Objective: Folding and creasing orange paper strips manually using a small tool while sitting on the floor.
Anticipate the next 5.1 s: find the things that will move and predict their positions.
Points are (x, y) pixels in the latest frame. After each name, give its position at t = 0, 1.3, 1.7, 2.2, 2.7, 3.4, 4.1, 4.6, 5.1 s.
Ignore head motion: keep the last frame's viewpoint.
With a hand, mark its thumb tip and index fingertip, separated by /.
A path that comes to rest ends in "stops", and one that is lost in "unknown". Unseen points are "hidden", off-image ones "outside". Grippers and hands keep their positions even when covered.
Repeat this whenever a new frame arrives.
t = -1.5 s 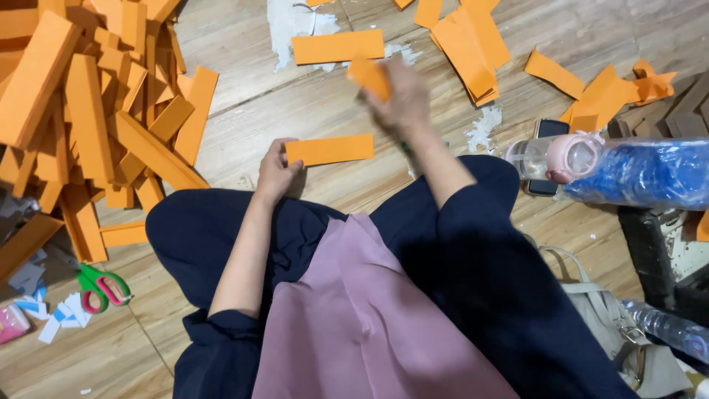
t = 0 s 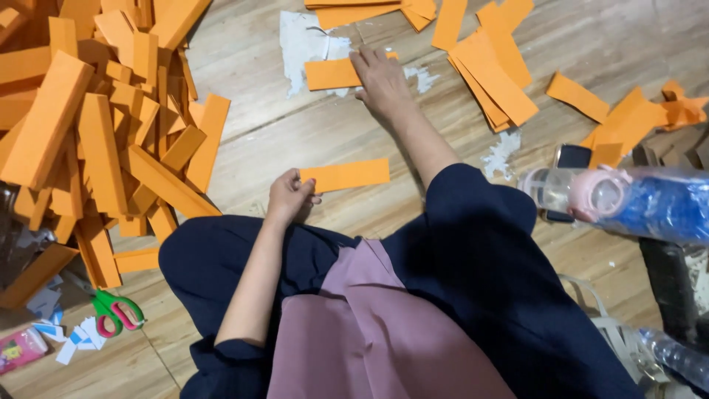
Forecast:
orange paper strip: (343, 175) (336, 180) (348, 175) (347, 174) (352, 164) (358, 185) (350, 170) stops
left hand: (313, 179)/(313, 180) (316, 181)/(317, 174) (313, 189)/(315, 185) (312, 187)/(318, 179) (318, 179)/(321, 174) (327, 188)/(326, 178) (320, 182)/(317, 189) (321, 189)/(318, 193) (322, 190)/(318, 194)
right hand: (354, 95)/(353, 53) (350, 195)/(345, 167) (380, 166)/(378, 158) (382, 167)/(371, 163) (381, 159)/(375, 149) (352, 184)/(355, 181) (345, 176)/(353, 173) (344, 186)/(351, 187) (342, 182)/(346, 183)

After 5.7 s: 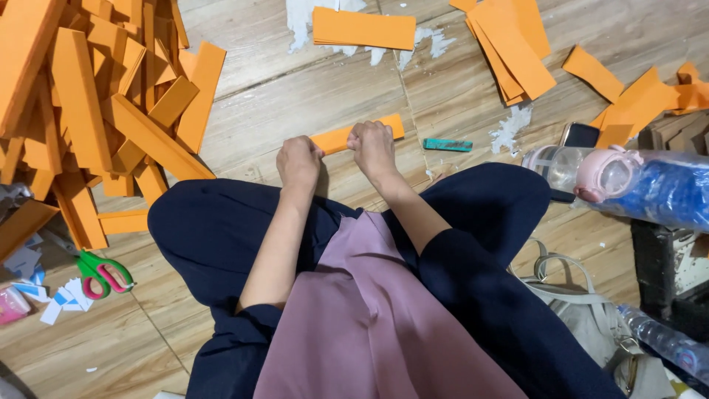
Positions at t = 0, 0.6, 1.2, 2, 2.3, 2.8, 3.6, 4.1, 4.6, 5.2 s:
orange paper strip: (350, 136) (350, 138) (362, 133) (367, 133) (370, 132) (363, 133) (359, 131) (357, 140) (334, 138) (336, 139)
small teal creasing tool: (448, 144) (448, 144) (448, 144) (448, 144) (448, 144) (448, 144) (448, 144) (448, 144) (448, 144) (462, 150)
left hand: (320, 153)/(317, 155) (325, 155)/(309, 149) (362, 146)/(351, 147) (362, 145)/(351, 148) (364, 146)/(351, 146) (362, 145)/(349, 144) (340, 151)/(338, 144) (330, 147)/(331, 143) (340, 150)/(342, 113) (351, 159)/(335, 109)
right hand: (348, 143)/(353, 145) (350, 145)/(355, 141) (377, 141)/(381, 140) (392, 133)/(395, 135) (395, 135)/(407, 132) (368, 161)/(369, 142) (372, 178)/(389, 135) (379, 148)/(382, 147) (351, 166)/(352, 170) (437, 138)/(437, 138)

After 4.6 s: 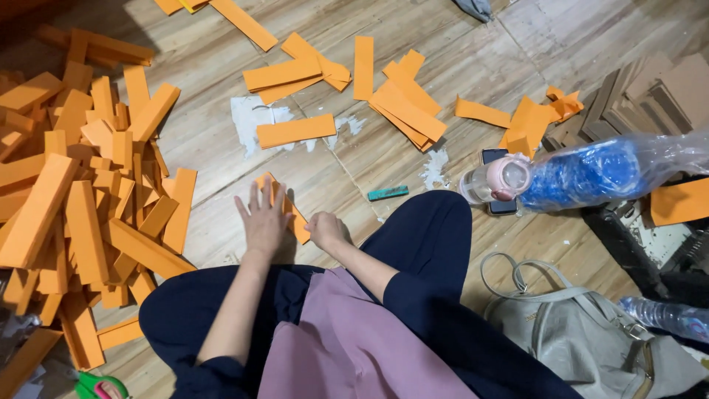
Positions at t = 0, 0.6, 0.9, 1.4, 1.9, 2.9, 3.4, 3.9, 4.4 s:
small teal creasing tool: (388, 193) (398, 192) (335, 200) (320, 194) (306, 210) (283, 177) (324, 228) (319, 209) (275, 159)
left hand: (290, 214)/(284, 185) (304, 220)/(281, 186) (304, 222)/(284, 184) (304, 229)/(278, 180) (298, 228)/(275, 180) (297, 235)/(271, 179) (287, 239)/(272, 181) (303, 236)/(272, 183) (300, 236)/(272, 180)
right hand: (306, 227)/(309, 230) (379, 190)/(378, 190) (341, 197)/(338, 198) (321, 197)/(316, 190) (303, 217)/(303, 216) (285, 181)/(283, 174) (317, 232)/(315, 231) (305, 218)/(305, 217) (280, 155)/(277, 155)

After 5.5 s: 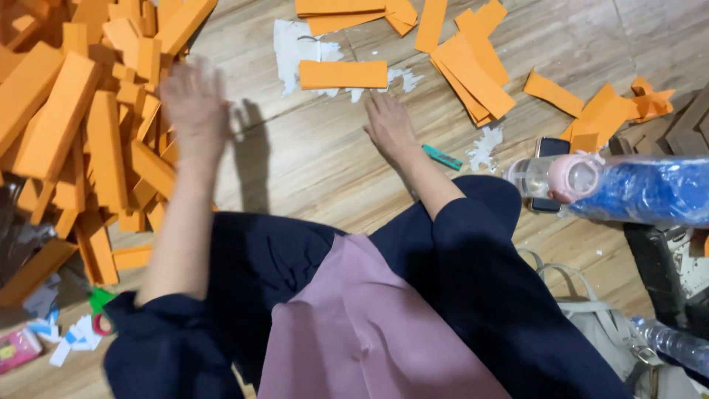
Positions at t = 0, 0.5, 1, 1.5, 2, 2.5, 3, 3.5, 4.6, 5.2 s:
orange paper strip: (343, 74) (341, 69) (343, 65) (342, 60) (343, 110) (339, 161) (336, 155) (340, 161) (330, 160) (343, 156)
left hand: (204, 102)/(206, 76) (321, 85)/(319, 64) (323, 81)/(316, 74) (327, 75)/(313, 74) (313, 117)/(312, 116) (318, 162)/(318, 162) (311, 161)/(309, 161) (313, 179)/(310, 180) (307, 175)/(300, 176) (345, 166)/(337, 165)
right hand: (365, 128)/(367, 99) (363, 82)/(360, 54) (378, 75)/(362, 59) (372, 60)/(364, 51) (365, 116)/(361, 106) (346, 159)/(346, 158) (335, 154)/(335, 151) (334, 171)/(340, 173) (337, 165)/(347, 161) (354, 166)/(359, 160)

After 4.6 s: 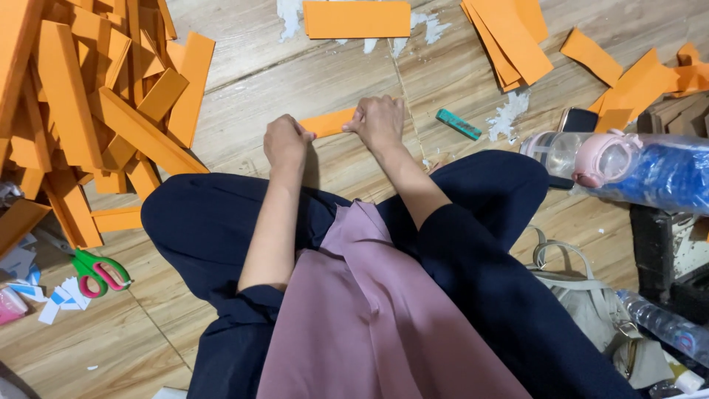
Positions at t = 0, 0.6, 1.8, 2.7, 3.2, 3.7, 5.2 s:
orange paper strip: (338, 121) (353, 117) (360, 115) (352, 118) (335, 112) (336, 123) (332, 116)
small teal creasing tool: (459, 124) (459, 124) (459, 124) (459, 124) (459, 124) (459, 124) (354, 148)
left hand: (311, 136)/(303, 137) (354, 129)/(345, 127) (362, 126)/(345, 126) (331, 139)/(328, 140) (308, 117)/(313, 75) (347, 150)/(340, 105) (339, 165)/(323, 92)
right hand: (345, 128)/(357, 123) (366, 130)/(371, 124) (387, 115)/(392, 114) (384, 130)/(383, 126) (349, 145)/(351, 147) (403, 121)/(407, 115) (359, 148)/(356, 144)

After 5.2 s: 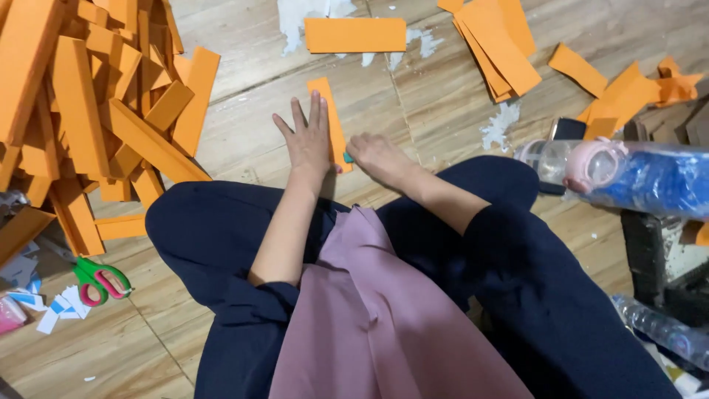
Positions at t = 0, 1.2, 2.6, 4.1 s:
small teal creasing tool: (352, 156) (327, 70) hidden hidden
left hand: (338, 173)/(323, 103) (338, 176)/(323, 99) (325, 47)/(325, 29) (322, 40)/(317, 38)
right hand: (357, 156)/(355, 153) (335, 71)/(330, 66) (366, 47)/(370, 15) (361, 43)/(366, 15)

